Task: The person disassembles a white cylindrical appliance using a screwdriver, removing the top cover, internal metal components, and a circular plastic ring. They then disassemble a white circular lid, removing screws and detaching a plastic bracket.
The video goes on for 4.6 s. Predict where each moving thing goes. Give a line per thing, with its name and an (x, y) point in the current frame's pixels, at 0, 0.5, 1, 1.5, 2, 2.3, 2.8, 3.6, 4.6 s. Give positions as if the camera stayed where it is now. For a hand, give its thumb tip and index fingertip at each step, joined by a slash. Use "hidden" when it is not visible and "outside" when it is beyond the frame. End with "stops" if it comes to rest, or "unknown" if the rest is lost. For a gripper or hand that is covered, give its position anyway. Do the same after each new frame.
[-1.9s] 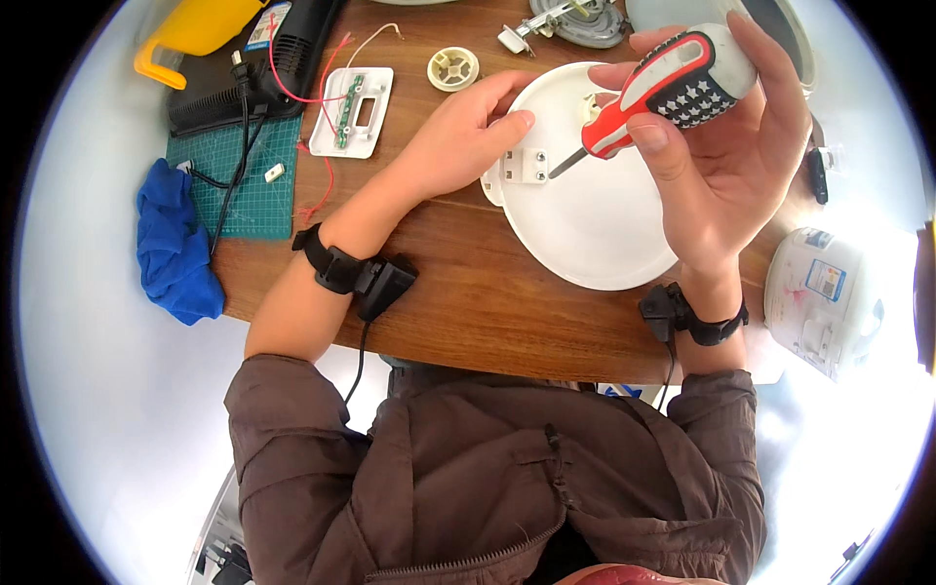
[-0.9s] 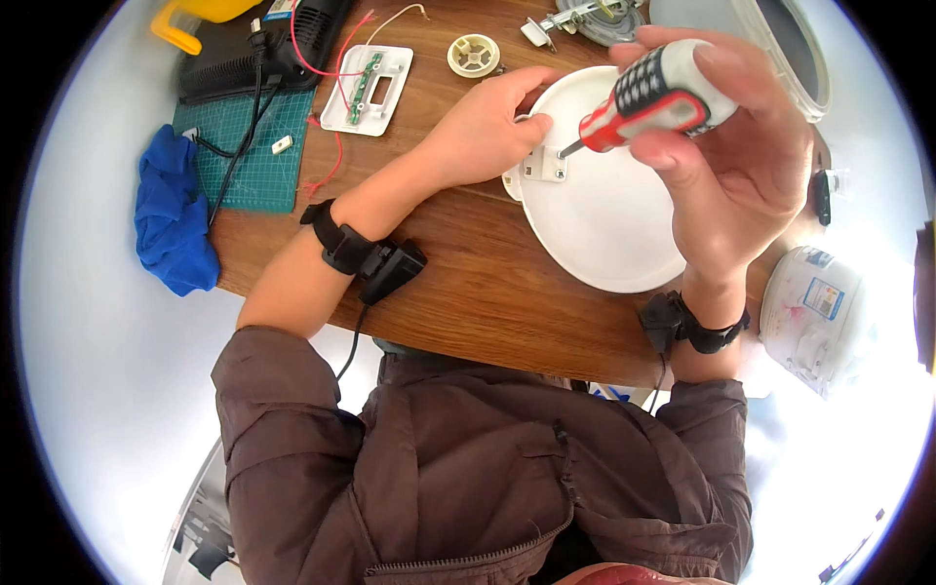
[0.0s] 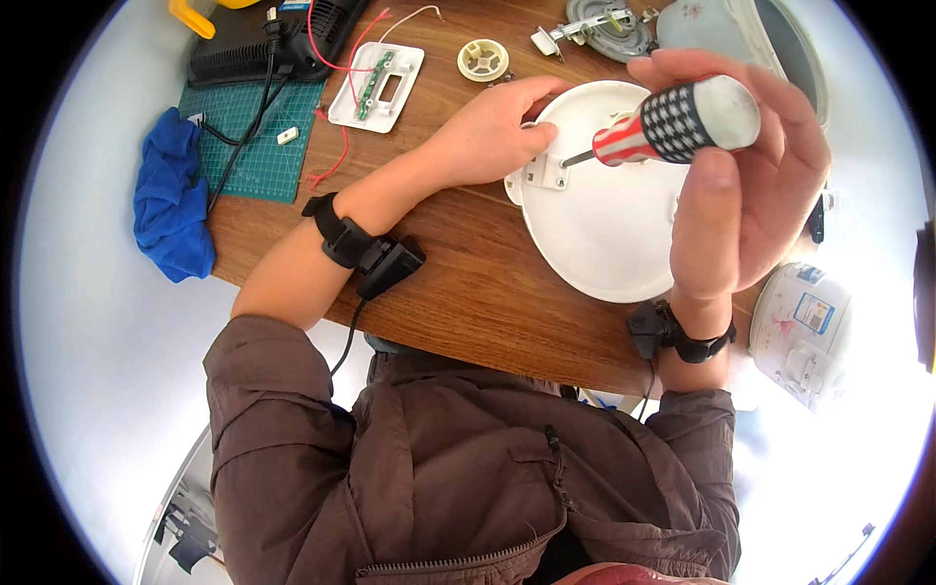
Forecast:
stars-and-stripes screwdriver: (665, 126) (662, 128) (661, 133) (668, 117) (673, 119) (675, 131) (677, 128) (688, 123) (736, 129)
left hand: (557, 131)/(574, 96) (558, 135)/(576, 99) (554, 130)/(577, 102) (554, 132)/(575, 100) (555, 133)/(574, 100) (557, 134)/(576, 98) (558, 133)/(572, 97) (566, 132)/(582, 85) (550, 85)/(549, 103)
right hand: (708, 143)/(756, 69) (692, 145)/(749, 64) (613, 179)/(731, 80) (688, 140)/(763, 71) (713, 128)/(752, 39) (719, 166)/(750, 53) (695, 143)/(754, 28) (748, 141)/(812, 38) (811, 144)/(843, 90)

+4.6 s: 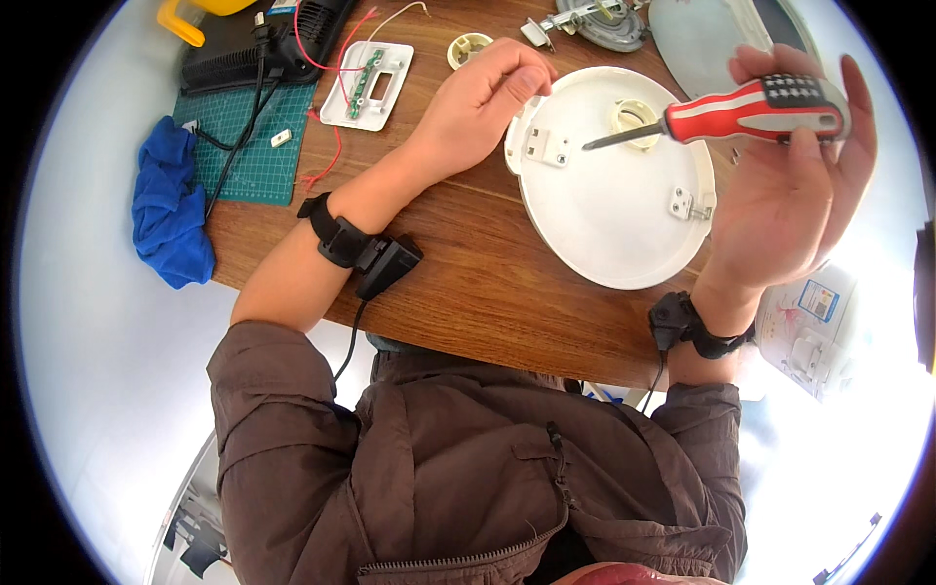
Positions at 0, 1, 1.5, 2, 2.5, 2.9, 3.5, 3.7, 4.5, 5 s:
stars-and-stripes screwdriver: (731, 113) (664, 114) (611, 148) (585, 164) (597, 184) (614, 166) (646, 176) (636, 163) (638, 153) (654, 151)
small metal screw: (562, 159) (562, 159) (550, 177) hidden hidden hidden (553, 181) stops
left hand: (541, 75)/(541, 94) (525, 80)/(537, 90) (549, 116)/(520, 117) (546, 109)/(522, 121) (549, 110)/(520, 121) (549, 109)/(524, 117) (546, 111)/(516, 122) stops
right hand: (808, 126)/(839, 71) (691, 124)/(736, 23) (580, 174)/(610, 100) (587, 213)/(581, 148) (578, 240)/(594, 166) (612, 228)/(656, 98) (628, 266)/(680, 135) (629, 286)/(670, 142) (644, 202)/(678, 108) (662, 198)/(679, 69)

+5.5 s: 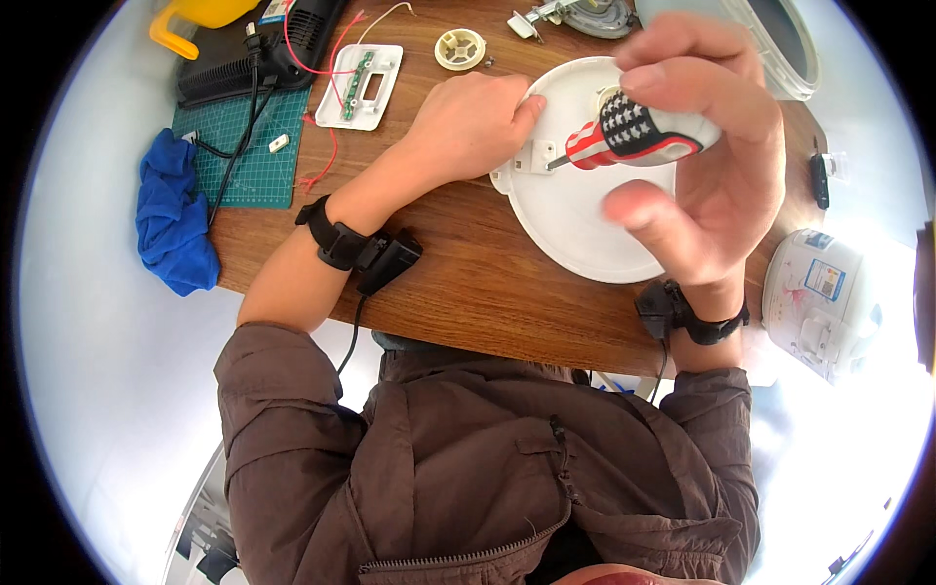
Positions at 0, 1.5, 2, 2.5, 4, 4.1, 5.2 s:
stars-and-stripes screwdriver: (633, 130) (720, 91) (798, 88) (798, 80) (785, 139) (783, 135) (768, 122)
white circular lid: (605, 170) (736, 189) (724, 177) (724, 177) (709, 181) (708, 176) (708, 168)
small metal screw: (548, 167) (676, 151) hidden hidden hidden hidden hidden
left hand: (538, 102)/(509, 113) (551, 147)/(547, 112) (500, 83)/(487, 74) (474, 139)/(474, 125) (499, 207)/(553, 191) (500, 198)/(552, 188) (498, 183)/(549, 179)
right hand: (634, 173)/(651, 45) (725, 126)/outside unknown

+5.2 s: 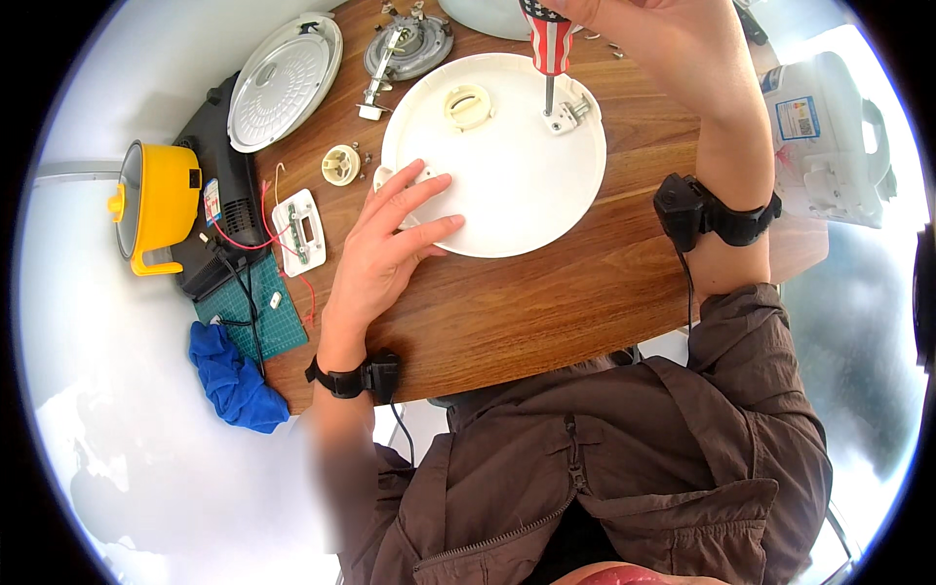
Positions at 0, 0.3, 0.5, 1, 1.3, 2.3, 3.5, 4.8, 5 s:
stars-and-stripes screwdriver: (550, 37) (548, 38) (549, 37) (549, 36) (548, 36) (516, 26) (537, 29) (543, 27) (547, 23)
white circular lid: (494, 155) (492, 155) (493, 156) (493, 156) (493, 156) (463, 171) (473, 167) stops
small metal screw: (548, 116) (547, 117) (548, 116) (546, 116) (547, 116) (528, 122) (533, 121) stops

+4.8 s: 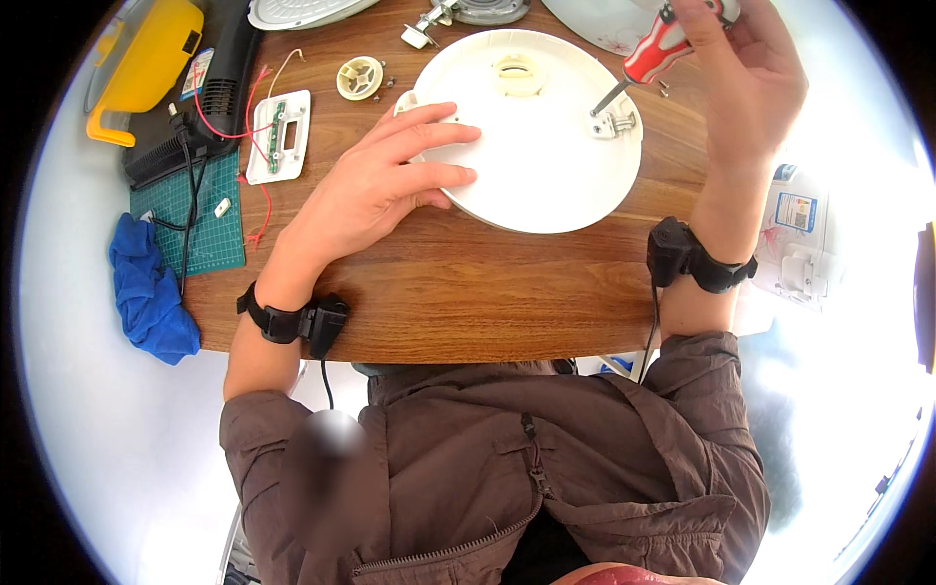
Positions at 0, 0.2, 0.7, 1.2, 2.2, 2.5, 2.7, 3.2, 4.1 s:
stars-and-stripes screwdriver: (660, 45) (665, 45) (662, 46) (672, 48) (653, 44) (663, 40) (664, 39) (676, 32) (660, 23)
small metal screw: (592, 116) (592, 115) (594, 115) (595, 115) (594, 115) (595, 113) (596, 112) (571, 94) (380, 109)
left hand: (432, 197)/(471, 176) (432, 196)/(471, 176) (435, 198)/(474, 178) (436, 198)/(473, 179) (433, 197)/(472, 177) (431, 196)/(472, 177) (431, 197)/(471, 177) (440, 200)/(473, 167) (383, 117)/(378, 104)
right hand: outside outside (694, 9)/outside (722, 6)/outside (681, 9)/outside (706, 12)/outside (717, 19)/outside (760, 23)/outside unknown

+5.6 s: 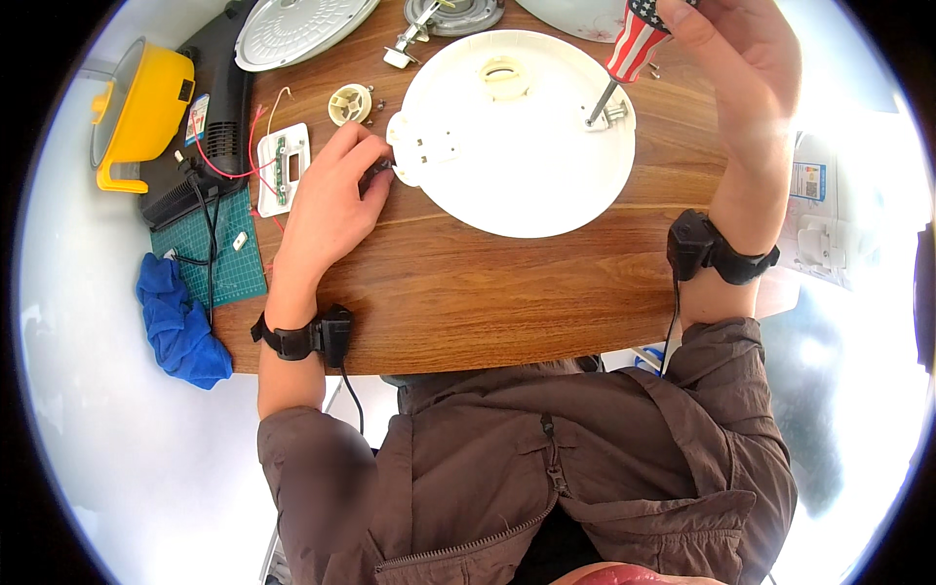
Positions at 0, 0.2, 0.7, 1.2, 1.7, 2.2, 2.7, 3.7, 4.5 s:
stars-and-stripes screwdriver: (633, 44) (630, 47) (632, 47) (633, 43) (633, 43) (631, 43) (614, 43) (633, 41) (638, 30)
left hand: (385, 174)/(386, 161) (386, 175)/(385, 161) (386, 171)/(385, 149) (399, 182)/(428, 154) (402, 185)/(428, 158) (400, 185)/(429, 158) (398, 187)/(431, 158) (398, 186)/(425, 160) (402, 196)/(433, 165)
right hand: (672, 3)/outside (671, 8)/outside (671, 6)/outside (672, 5)/outside (672, 3)/outside (671, 6)/outside (646, 38)/outside outside outside

